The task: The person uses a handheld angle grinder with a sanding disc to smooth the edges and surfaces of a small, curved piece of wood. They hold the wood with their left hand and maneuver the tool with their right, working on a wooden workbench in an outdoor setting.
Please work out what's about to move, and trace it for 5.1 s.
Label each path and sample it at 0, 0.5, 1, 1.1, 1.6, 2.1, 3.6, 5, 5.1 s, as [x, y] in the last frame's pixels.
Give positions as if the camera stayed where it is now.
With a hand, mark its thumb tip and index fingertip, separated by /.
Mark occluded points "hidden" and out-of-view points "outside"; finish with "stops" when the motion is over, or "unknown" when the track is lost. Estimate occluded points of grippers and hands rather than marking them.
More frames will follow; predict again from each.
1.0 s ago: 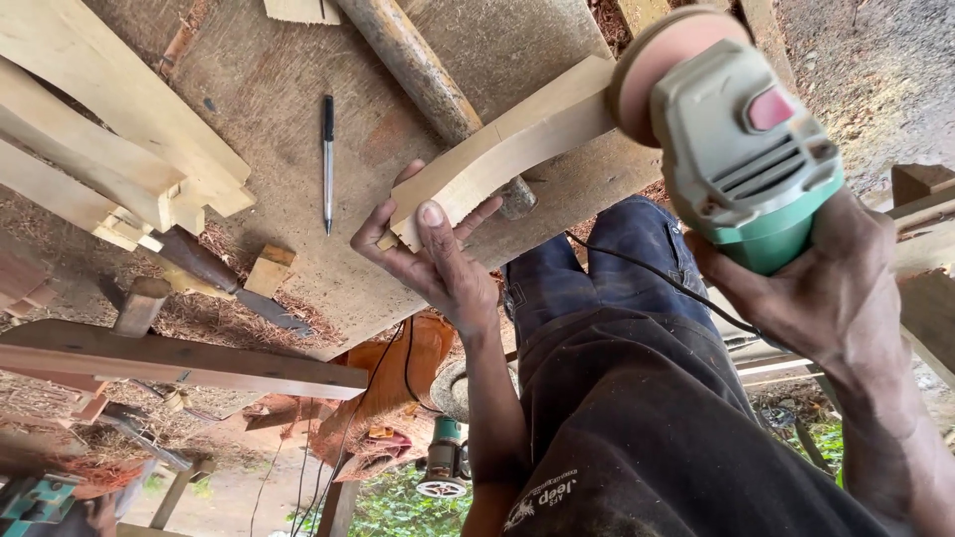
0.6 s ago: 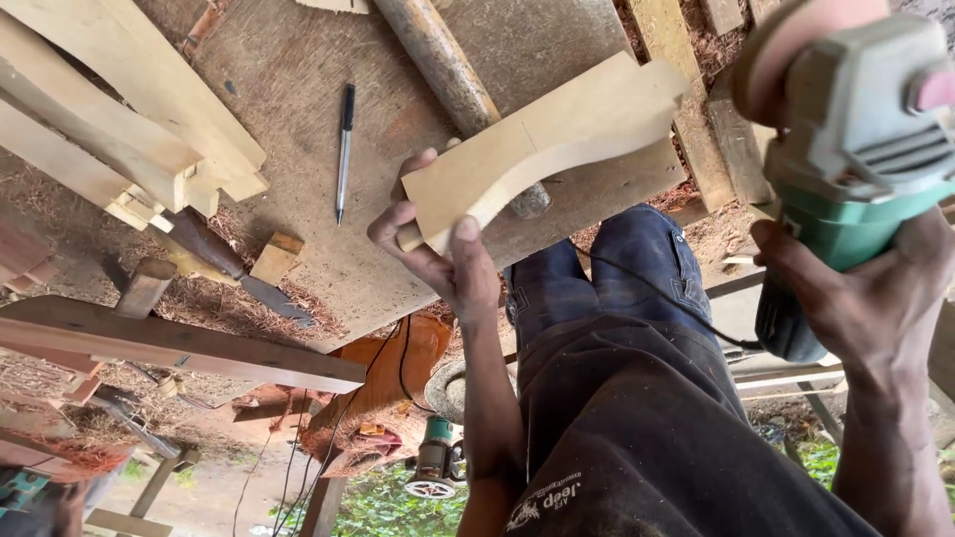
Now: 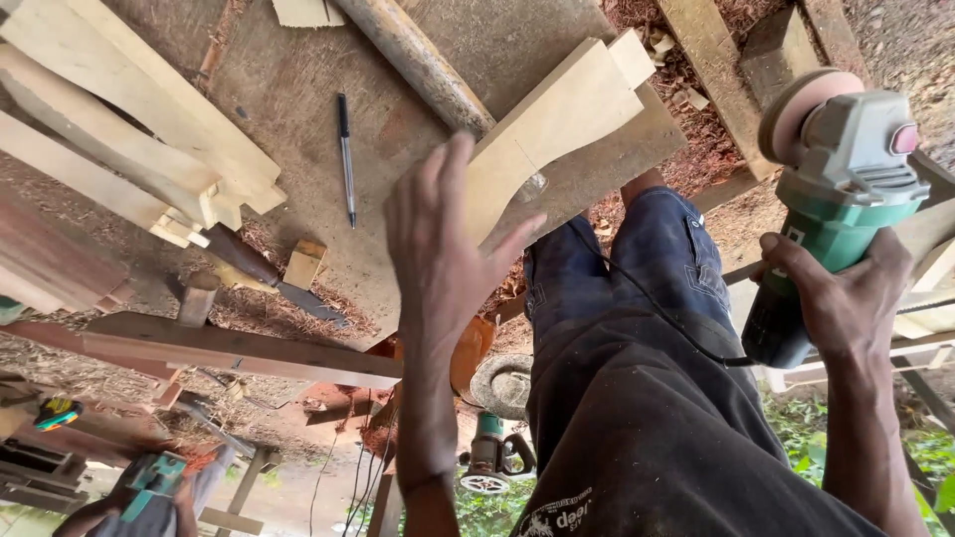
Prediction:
green and grey angle grinder: [836, 201] [797, 237] [790, 242] [795, 249] [796, 245] [817, 228] [636, 132] [622, 141] [621, 133]
curved pale wood piece: [534, 137] [495, 144] [476, 120] [485, 136] [503, 142] [407, 117] [425, 126] stops
left hand: [526, 216]/[459, 146] [470, 205]/[560, 212] [459, 177]/[541, 179] [462, 181]/[548, 190] [497, 221]/[500, 144] [377, 211]/[366, 181] [388, 147]/[404, 148] stops
right hand: [766, 239]/[802, 220] [736, 262]/[772, 251] [739, 269]/[774, 247] [739, 271]/[774, 248] [738, 268]/[775, 250] [742, 279]/[784, 258] [598, 213]/[650, 172] [585, 218]/[636, 182] [583, 211]/[633, 175]

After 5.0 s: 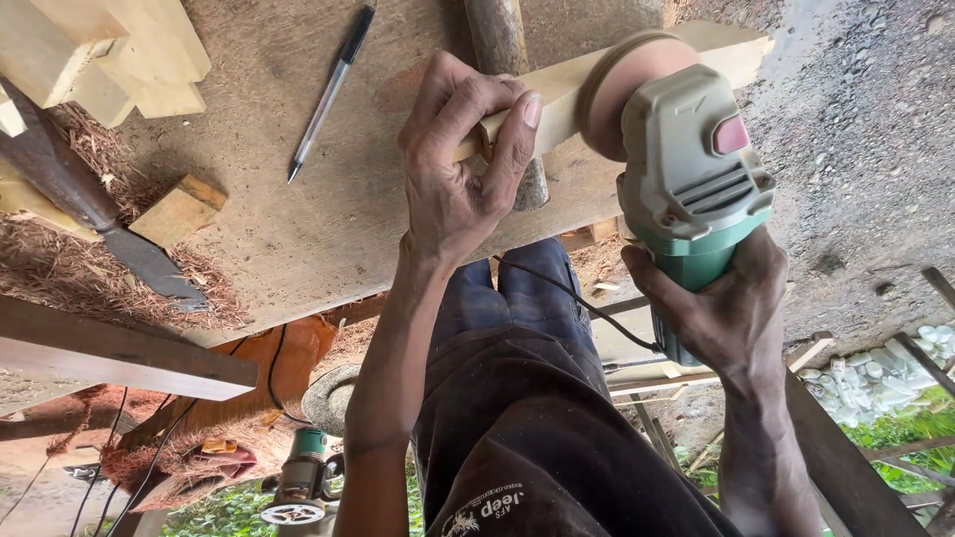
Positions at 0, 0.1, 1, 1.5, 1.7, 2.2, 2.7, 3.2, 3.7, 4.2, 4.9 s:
green and grey angle grinder: [691, 186] [696, 179] [740, 169] [725, 182] [732, 179] [725, 180] [726, 161] [811, 156] [792, 169] [773, 181] [826, 174]
curved pale wood piece: [575, 95] [577, 92] [617, 75] [617, 77] [618, 78] [610, 77] [610, 76] [637, 68] [643, 62] [647, 71] [659, 67]
left hand: [530, 99]/[526, 106] [528, 99]/[525, 106] [532, 98]/[527, 104] [535, 93]/[530, 104] [533, 94]/[529, 103] [532, 95]/[527, 107] [533, 95]/[527, 102] [535, 87]/[532, 96] [539, 87]/[539, 90] stops
right hand: [634, 248]/[681, 227] [637, 240]/[683, 220] [678, 229]/[758, 177] [667, 243]/[728, 218] [673, 234]/[738, 202] [662, 245]/[707, 208] [664, 227]/[733, 197] [720, 214]/[799, 170] [725, 218]/[806, 186] [721, 246]/[793, 203] [756, 226]/[831, 196]

